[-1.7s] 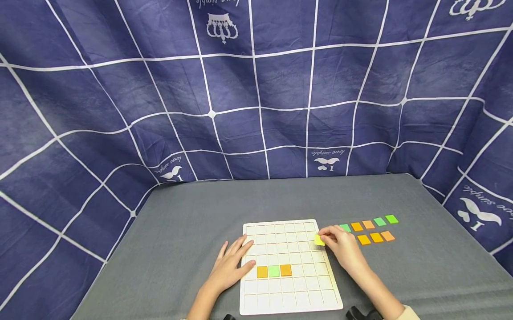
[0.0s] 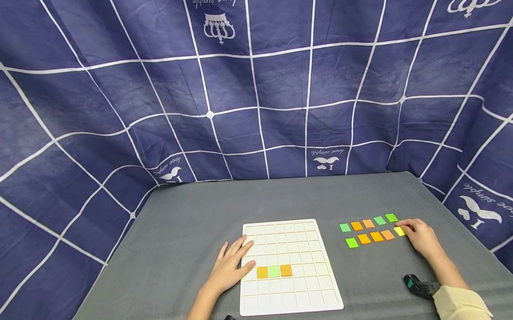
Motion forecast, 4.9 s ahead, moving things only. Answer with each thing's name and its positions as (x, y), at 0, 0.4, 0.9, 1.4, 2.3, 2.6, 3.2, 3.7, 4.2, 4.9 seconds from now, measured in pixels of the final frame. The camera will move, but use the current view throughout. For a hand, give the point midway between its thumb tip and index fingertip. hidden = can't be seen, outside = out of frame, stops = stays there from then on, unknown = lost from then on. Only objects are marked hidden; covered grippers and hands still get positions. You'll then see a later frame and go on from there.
orange square tile: (286, 270) (286, 270) (286, 270) (286, 270) (286, 270) (286, 270) (286, 271) (286, 271) (288, 271) (339, 254)
right hand: (403, 229) (401, 225) (359, 237) (310, 257) (285, 275) (285, 274) (285, 276) (285, 276) (288, 275) (340, 259)

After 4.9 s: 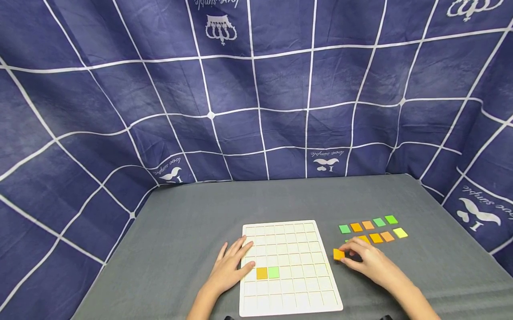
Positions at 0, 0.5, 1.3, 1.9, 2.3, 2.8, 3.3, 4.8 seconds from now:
orange square tile: (339, 255) (360, 256) stops
light green square tile: (273, 272) (273, 272) (273, 272) (273, 272) (273, 272) (273, 272) (274, 272) (334, 254)
right hand: (340, 260) (362, 261) (361, 263) (338, 256) (290, 266) (265, 274) (268, 276) (333, 252)

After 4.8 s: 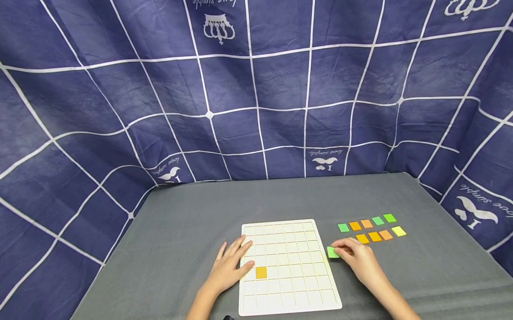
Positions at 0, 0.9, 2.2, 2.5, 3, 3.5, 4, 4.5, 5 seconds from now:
light green square tile: (333, 252) (371, 252) stops
orange square tile: (261, 272) (261, 272) (261, 272) (261, 272) (261, 272) (261, 273) (261, 272) (266, 275) (307, 259)
right hand: (332, 251) (372, 251) (314, 254) (286, 261) (259, 271) (255, 275) (255, 276) (260, 276) (301, 258)

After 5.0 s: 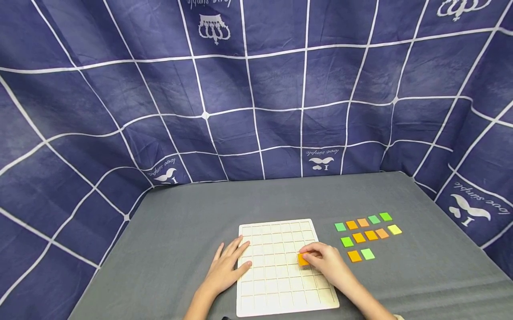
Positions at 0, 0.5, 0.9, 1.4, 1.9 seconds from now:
orange square tile: (304, 259) (361, 243) (380, 249) stops
right hand: (299, 257) (358, 241) (378, 247) stops

